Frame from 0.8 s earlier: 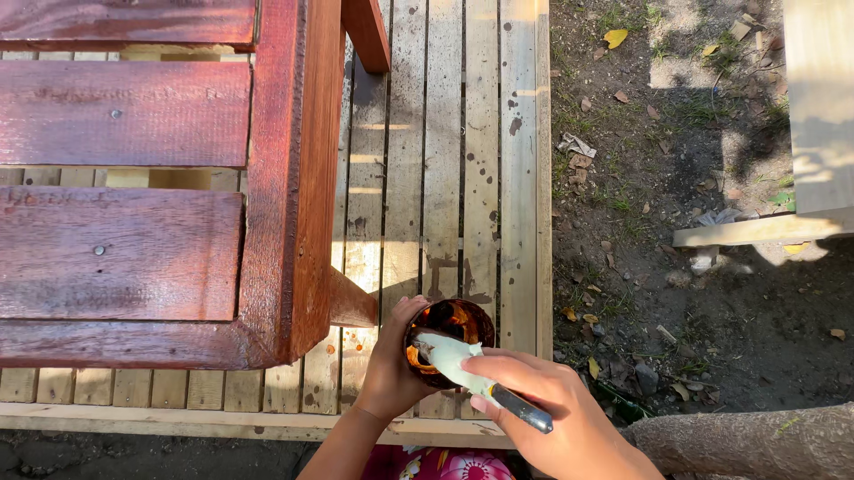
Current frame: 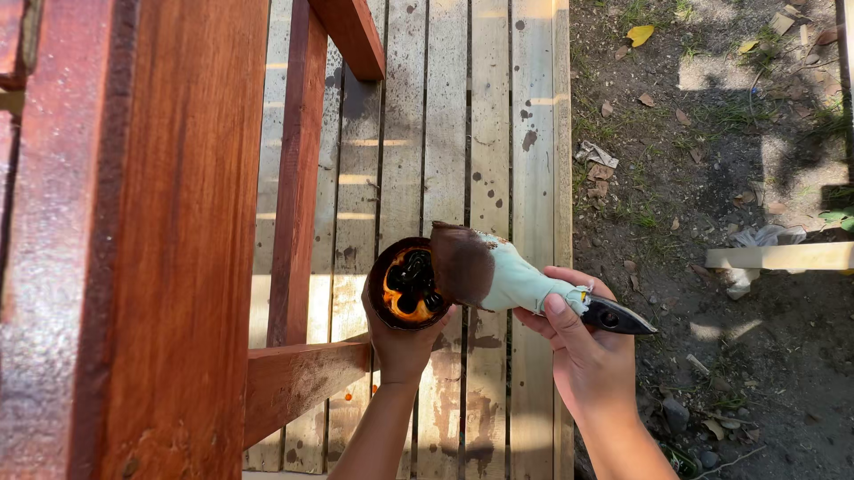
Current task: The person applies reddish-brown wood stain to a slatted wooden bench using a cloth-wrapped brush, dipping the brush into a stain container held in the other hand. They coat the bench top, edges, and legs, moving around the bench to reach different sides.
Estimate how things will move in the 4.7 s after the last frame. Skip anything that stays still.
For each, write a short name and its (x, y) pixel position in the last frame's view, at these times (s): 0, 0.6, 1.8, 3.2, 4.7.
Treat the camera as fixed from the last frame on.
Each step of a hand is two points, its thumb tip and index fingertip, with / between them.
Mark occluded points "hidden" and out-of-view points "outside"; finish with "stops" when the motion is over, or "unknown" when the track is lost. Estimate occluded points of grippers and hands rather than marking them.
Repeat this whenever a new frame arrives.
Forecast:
cloth-wrapped brush with black handle: (527, 285) (365, 235) (310, 44) (313, 264) (475, 320)
round dark stain container: (411, 284) (412, 294) (394, 266) (414, 251) (451, 312)
left hand: (453, 308)/(386, 269) (453, 305)/(384, 282) (439, 279)/(369, 261) (445, 289)/(389, 264) (474, 342)/(416, 280)
right hand: (555, 295)/(549, 273) (357, 233)/(368, 209) (292, 32)/(308, 29) (340, 294)/(295, 279) (497, 348)/(469, 302)

